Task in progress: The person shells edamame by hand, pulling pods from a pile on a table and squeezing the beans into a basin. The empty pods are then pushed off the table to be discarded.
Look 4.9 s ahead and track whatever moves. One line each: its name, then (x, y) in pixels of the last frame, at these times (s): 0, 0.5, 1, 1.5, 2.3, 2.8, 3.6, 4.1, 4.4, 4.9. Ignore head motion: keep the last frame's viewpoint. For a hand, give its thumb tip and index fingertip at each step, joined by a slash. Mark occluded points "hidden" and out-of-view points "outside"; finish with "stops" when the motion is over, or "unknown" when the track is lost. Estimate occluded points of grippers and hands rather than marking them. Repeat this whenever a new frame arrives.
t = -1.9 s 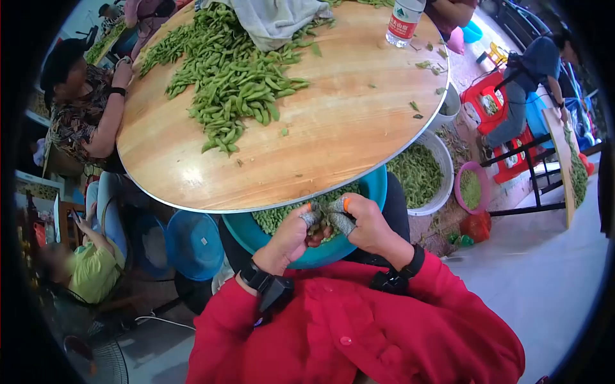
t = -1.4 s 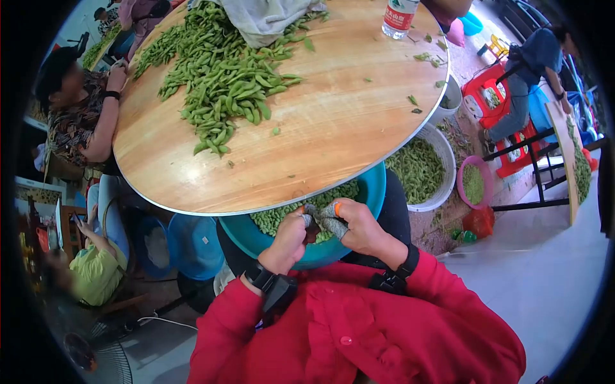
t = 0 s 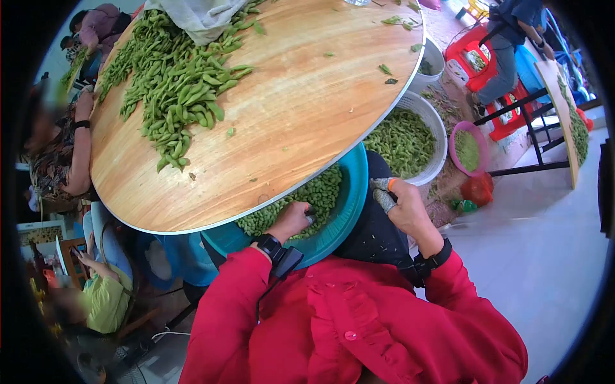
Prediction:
pile of green edamame pods: (177, 81) (177, 81) (177, 81) (177, 81) (177, 81) (177, 81) (157, 96) stops
left hand: (311, 219)/(309, 215) (309, 219)/(308, 216) (294, 233)/(298, 232) (270, 236)/(270, 235) (290, 236)/(293, 210) (187, 209)/(172, 188) (150, 151)/(137, 133) unknown
right hand: (381, 195)/(376, 185) (371, 203)/(365, 192) (318, 235)/(308, 229) (381, 201)/(377, 190) (411, 173)/(412, 161) (314, 110)/(316, 99) (236, 111)/(237, 99) (269, 136)/(269, 123) stops

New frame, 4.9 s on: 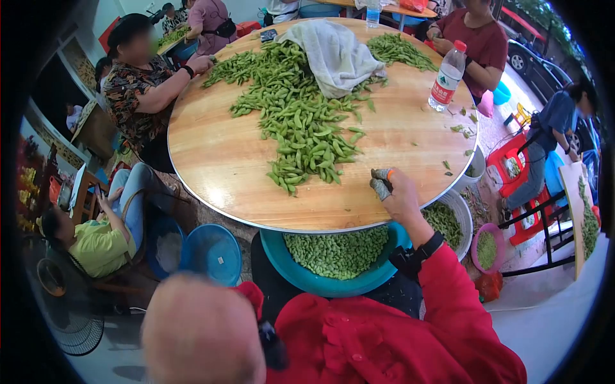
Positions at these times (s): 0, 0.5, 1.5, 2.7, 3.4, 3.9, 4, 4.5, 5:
green edamame pod: hidden hidden (347, 216) (358, 235) (350, 236) (352, 235) (349, 239) (347, 247) (389, 232)
left hand: (251, 306)/(252, 290) (292, 181)/(291, 177) (348, 222)/(346, 212) (351, 244)/(354, 235) (336, 230)/(350, 240) (347, 239)/(350, 241) (339, 229)/(349, 239) (345, 244)/(350, 250) (350, 282)/(346, 280)
right hand: (375, 183)/(377, 175) (377, 183)/(379, 174) (355, 216)/(347, 201) (369, 234)/(362, 234) (361, 238)/(351, 237) (356, 241)/(349, 239) (353, 246)/(350, 236) (355, 251)/(355, 246) (393, 233)/(390, 234)

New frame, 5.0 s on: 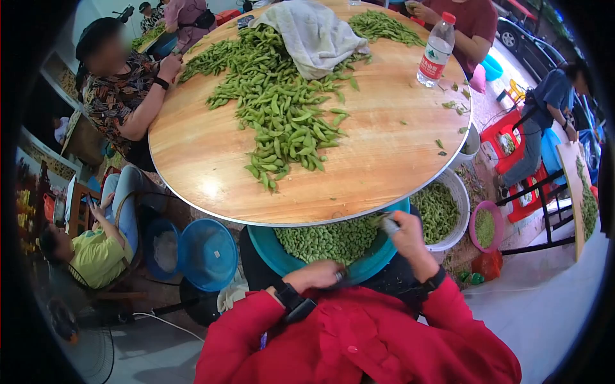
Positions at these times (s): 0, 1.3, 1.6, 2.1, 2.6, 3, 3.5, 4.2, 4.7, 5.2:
green edamame pod: hidden hidden (280, 189) (316, 187) (311, 197) (336, 238) (341, 246) (340, 253) (339, 256) (331, 256)
left hand: (343, 273)/(339, 270) (258, 181)/(257, 172) (271, 188)/(272, 183) (309, 192)/(309, 183) (308, 205)/(311, 200) (333, 247)/(336, 245) (338, 255)/(336, 251) (327, 252)/(336, 258) (337, 260)/(336, 263) (329, 261)/(334, 259)
right hand: (384, 221)/(382, 222) (405, 223)/(404, 214) (351, 235)/(344, 224) (321, 188)/(315, 182) (332, 211)/(327, 204) (345, 242)/(339, 241) (349, 246)/(345, 244) (352, 260)/(347, 257) (347, 260)/(347, 260) (341, 262)/(346, 261)

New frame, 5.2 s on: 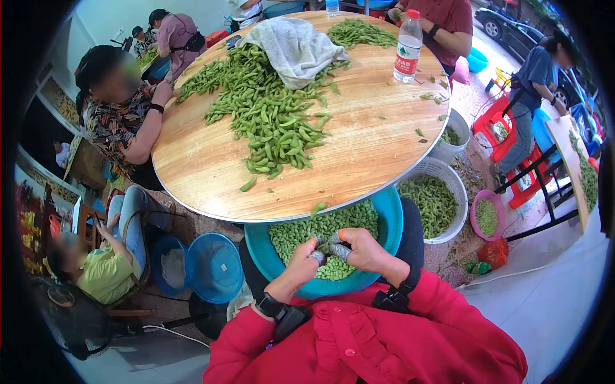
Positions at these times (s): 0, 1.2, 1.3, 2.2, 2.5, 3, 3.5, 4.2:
green edamame pod: (318, 207) (329, 233) (335, 241) (336, 234) (334, 234) (332, 239) (364, 222) hidden
green edamame pod: (248, 183) (248, 183) (248, 183) (248, 183) (248, 183) (248, 183) (248, 183) (280, 202)
left hand: (324, 251)/(328, 249) (328, 237)/(327, 228) (327, 246)/(328, 238) (330, 242)/(330, 245) (326, 248)/(324, 237) (326, 240)/(327, 241) (308, 247)/(313, 242) (280, 205)/(277, 201)
right hand: (334, 249)/(339, 248) (341, 240)/(342, 237) (344, 242)/(345, 237) (343, 235)/(341, 239) (339, 237)/(338, 238) (338, 240)/(338, 241) (369, 223)/(365, 219) (352, 223)/(346, 213)

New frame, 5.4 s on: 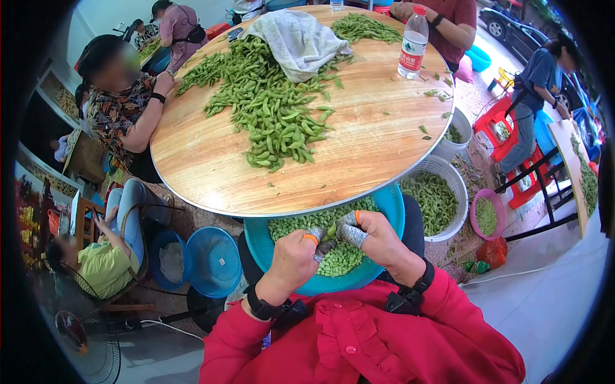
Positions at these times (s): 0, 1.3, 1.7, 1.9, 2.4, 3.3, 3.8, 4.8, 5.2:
green edamame pod: hidden hidden hidden hidden hidden (326, 213) (333, 222) (329, 228) (325, 232)
left hand: (327, 246)/(320, 235) (320, 240)/(320, 236) (320, 241)/(325, 236) (319, 242)/(324, 236) (275, 177)/(273, 168) (312, 215)/(312, 206) (327, 231)/(320, 221) (323, 239)/(323, 230) (320, 229)/(324, 232)
right hand: (341, 229)/(341, 234) (332, 242)/(337, 241) (335, 243)/(337, 240) (333, 244)/(334, 241) (441, 205)/(440, 198) (337, 222)/(328, 215) (338, 227)/(337, 230) (337, 233)/(335, 231) (338, 239)/(343, 236)

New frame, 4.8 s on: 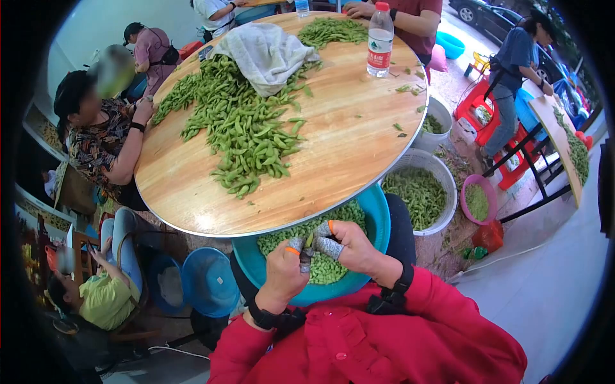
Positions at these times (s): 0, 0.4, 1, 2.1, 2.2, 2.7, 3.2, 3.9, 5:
green edamame pod: hidden hidden hidden hidden (222, 196) (313, 220) (313, 222) (316, 226) (322, 241)
left hand: (305, 251)/(305, 243) (302, 242)/(307, 244) (306, 251)/(310, 245) (235, 188)/(229, 180) (231, 191)/(224, 182) (310, 239)/(304, 226) (312, 239)/(313, 231) (311, 247)/(305, 240) (315, 256)/(317, 259)
right hand: (316, 245)/(315, 243) (321, 249)/(325, 246) (325, 256)/(329, 254) (372, 218)/(368, 209) (354, 222)/(347, 212) (317, 227)/(313, 230) (323, 231)/(317, 233) (322, 236)/(318, 234) (323, 249)/(320, 250)

